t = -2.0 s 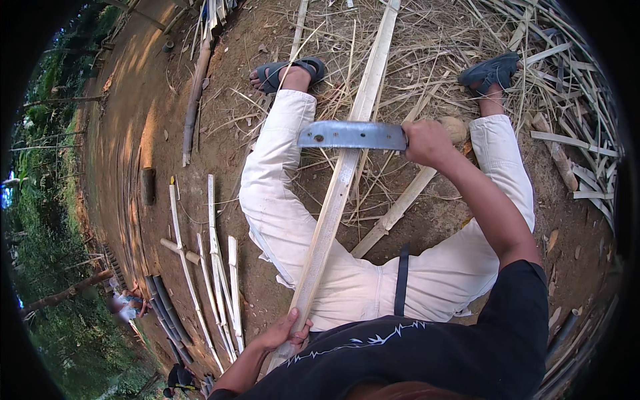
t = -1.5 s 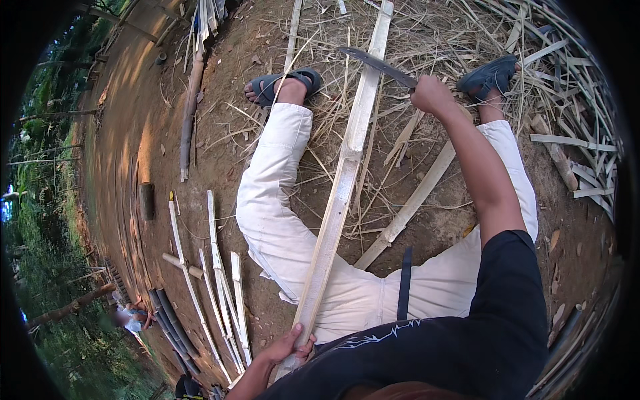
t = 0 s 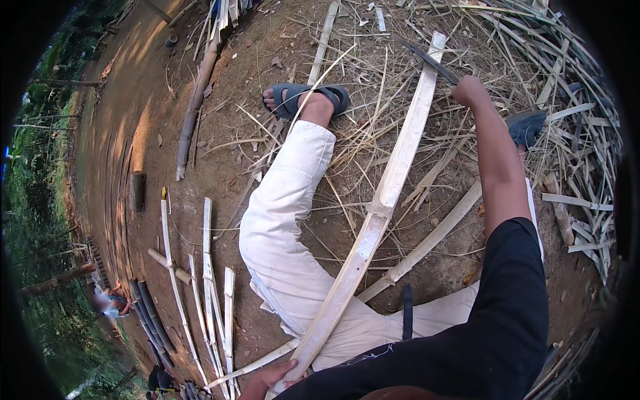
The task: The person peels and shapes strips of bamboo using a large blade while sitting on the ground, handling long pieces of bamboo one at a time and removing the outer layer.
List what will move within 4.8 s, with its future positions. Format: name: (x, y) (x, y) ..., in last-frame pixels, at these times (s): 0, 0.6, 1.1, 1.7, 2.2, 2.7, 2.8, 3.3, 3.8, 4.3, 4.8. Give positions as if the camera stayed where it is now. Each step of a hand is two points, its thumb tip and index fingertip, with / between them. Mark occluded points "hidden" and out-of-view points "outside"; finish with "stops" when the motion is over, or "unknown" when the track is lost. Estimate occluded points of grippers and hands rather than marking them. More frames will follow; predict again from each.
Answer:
large steel cleaver with wooden handle: (440, 68) (445, 72) (437, 74) (450, 175) (432, 178) stops
long bamboo strip with dark outer skin: (372, 228) (361, 237) (367, 243) (360, 282) (375, 260) (381, 267) (343, 302) (327, 291) (370, 273) (368, 257) (401, 212)
left hand: (294, 359)/(304, 373) (281, 365)/(289, 379) (286, 373)/(294, 383) (354, 322)/(337, 324) (388, 278)/(355, 267) (368, 294)/(325, 257) (329, 316)/(304, 288) (331, 324)/(307, 318) (373, 303)/(348, 295) (302, 342)/(289, 340) (341, 339)/(329, 336)
right hand: (461, 90)/(462, 89) (462, 90)/(465, 89) (458, 93)/(461, 93) (433, 216)/(443, 221) (407, 267)/(377, 254) (373, 253)/(340, 260) (385, 227)/(376, 253) (432, 138)/(413, 144) (436, 188)/(424, 180) (419, 192)/(414, 191) (457, 161)/(432, 160)

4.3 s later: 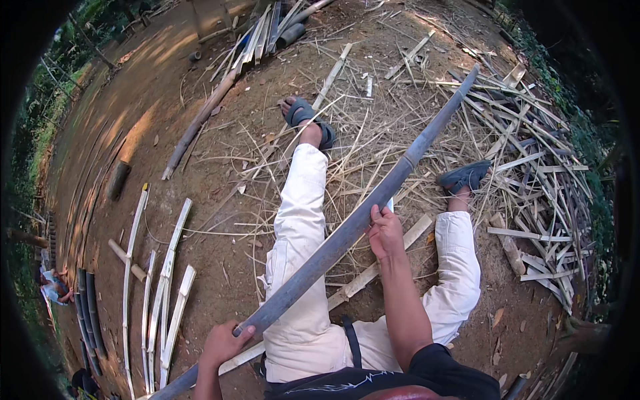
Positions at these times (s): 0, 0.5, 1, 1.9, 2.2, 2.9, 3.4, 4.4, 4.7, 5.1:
large steel cleaver with wooden handle: (389, 208) (389, 208) (380, 226) (307, 298) (325, 302) (345, 279) (397, 207) (337, 251) (308, 295) (366, 227)
long bamboo strip with dark outer skin: (330, 251) (356, 216) (337, 227) (324, 256) (331, 265) (352, 250) (335, 264) (316, 264) (329, 259) (330, 266)
left hand: (254, 331)/(239, 332) (294, 331)/(280, 335) (292, 309)/(282, 320) (291, 309)/(278, 301) (302, 314)/(291, 301) (303, 331)/(287, 321) (282, 347)/(268, 335) (271, 339)/(269, 334) (288, 338)/(286, 339) (294, 338)/(287, 342)
right hand: (377, 206)/(373, 206) (408, 184)/(390, 185) (373, 255)/(389, 239) (342, 318)/(339, 291) (359, 300)/(357, 283) (381, 277)/(386, 271) (415, 236)/(420, 231) (366, 290)/(371, 266) (347, 319)/(349, 298) (387, 262)/(396, 255)

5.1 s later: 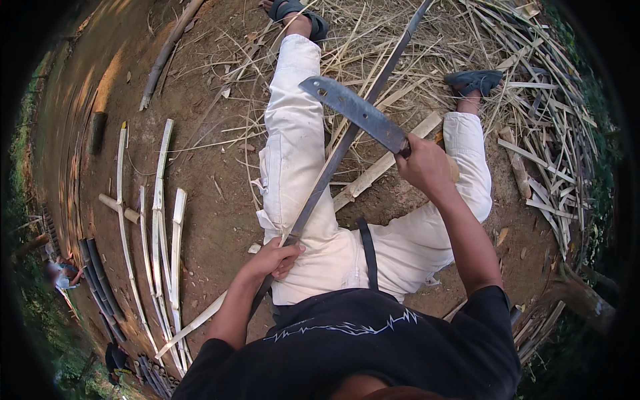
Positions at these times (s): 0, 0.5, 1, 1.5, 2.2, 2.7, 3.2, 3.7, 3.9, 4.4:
large steel cleaver with wooden handle: (370, 120) (387, 90) (395, 66) (434, 44) (398, 120) (397, 127) (394, 117) (349, 163) (382, 120) (410, 91)
long bamboo strip with dark outer skin: (332, 165) (331, 160) (334, 141) (340, 130) (309, 113) (330, 131) (338, 108) (335, 138) (329, 162) (340, 161)
left hand: (302, 248)/(294, 254) (300, 247)/(288, 255) (294, 246)/(283, 254) (290, 240)/(281, 251) (246, 196)/(249, 212) (248, 220)/(236, 221) (355, 122)/(334, 111) (309, 224)/(289, 208) (306, 238)/(286, 224) (312, 238)/(292, 225)
right hand: (399, 155)/(409, 148) (412, 123)/(419, 118) (421, 95)/(425, 92) (434, 70)/(442, 77) (393, 139)/(391, 149) (392, 143)/(395, 153) (394, 140)/(398, 148) (390, 166)/(398, 160) (413, 140)/(419, 137) (417, 127)/(428, 130)

